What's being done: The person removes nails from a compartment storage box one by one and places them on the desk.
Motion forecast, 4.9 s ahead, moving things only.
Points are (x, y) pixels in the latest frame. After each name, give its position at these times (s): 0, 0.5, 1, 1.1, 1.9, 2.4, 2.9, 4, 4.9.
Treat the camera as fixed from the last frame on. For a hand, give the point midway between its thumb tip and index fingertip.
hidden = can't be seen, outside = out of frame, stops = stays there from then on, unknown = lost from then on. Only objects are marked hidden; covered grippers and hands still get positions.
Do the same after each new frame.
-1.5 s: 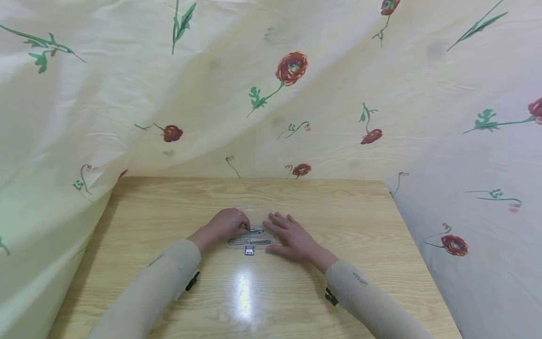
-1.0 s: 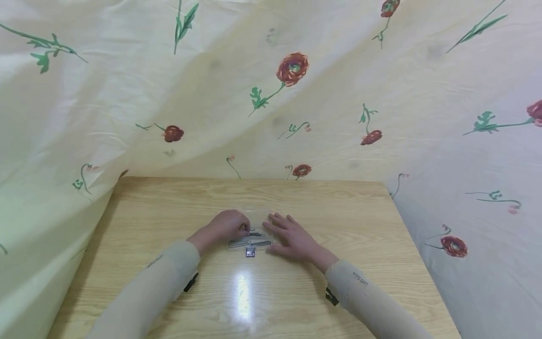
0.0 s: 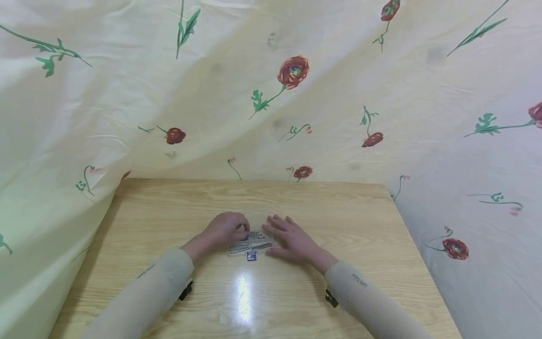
dark metal nail: (252, 233) (249, 228) (223, 220) (214, 219) (195, 223) stops
left hand: (257, 234) (254, 229) (227, 222) (219, 222) (199, 226) (198, 221) (216, 223) (254, 235) (252, 233)

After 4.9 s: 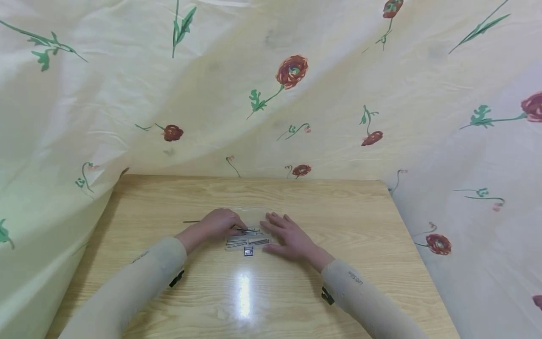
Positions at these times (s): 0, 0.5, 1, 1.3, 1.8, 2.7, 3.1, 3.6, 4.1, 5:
dark metal nail: hidden hidden hidden hidden hidden (237, 235) (234, 225) (207, 214) (190, 227) (192, 231)
left hand: (252, 233) (252, 233) (251, 234) (250, 236) (245, 237) (241, 234) (238, 226) (211, 216) (195, 227) (197, 232)

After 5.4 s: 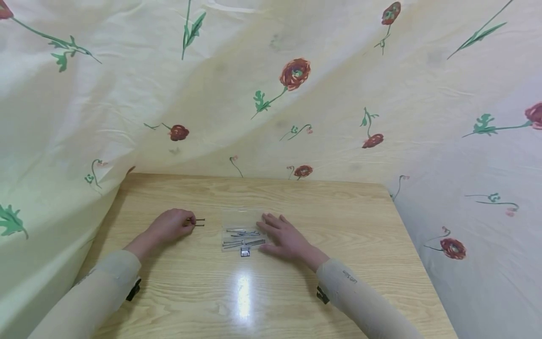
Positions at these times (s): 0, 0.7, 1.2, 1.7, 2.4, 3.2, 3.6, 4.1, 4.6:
dark metal nail: hidden hidden hidden hidden hidden hidden hidden (241, 233) (231, 219)
left hand: (202, 226) (239, 227) (251, 230) (252, 231) (251, 235) (248, 235) (248, 236) (247, 234) (235, 220)

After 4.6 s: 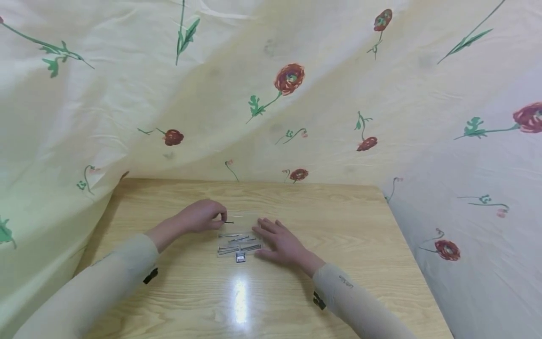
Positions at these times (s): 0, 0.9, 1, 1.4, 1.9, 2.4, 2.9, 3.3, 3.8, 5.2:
dark metal nail: (227, 222) (189, 233) (189, 234) (190, 233) (191, 233) (193, 234) (194, 233) (194, 233) (196, 233) (185, 228)
left hand: (231, 224) (195, 234) (195, 235) (195, 234) (196, 235) (197, 234) (198, 233) (200, 232) (202, 233) (245, 236)

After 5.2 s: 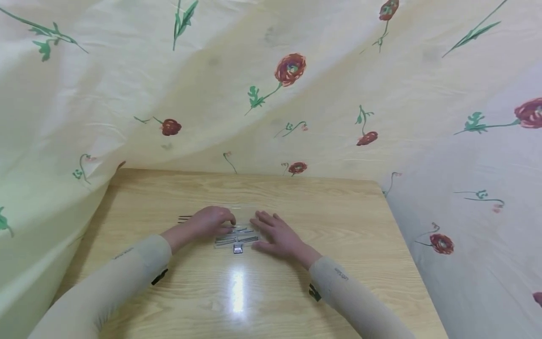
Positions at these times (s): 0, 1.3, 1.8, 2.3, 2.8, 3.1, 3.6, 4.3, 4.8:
dark metal nail: hidden hidden hidden (237, 225) (235, 217) (224, 210) (195, 212) (185, 226) (186, 226)
left hand: (242, 229) (240, 230) (239, 229) (238, 227) (233, 220) (221, 213) (192, 215) (184, 227) (185, 227)

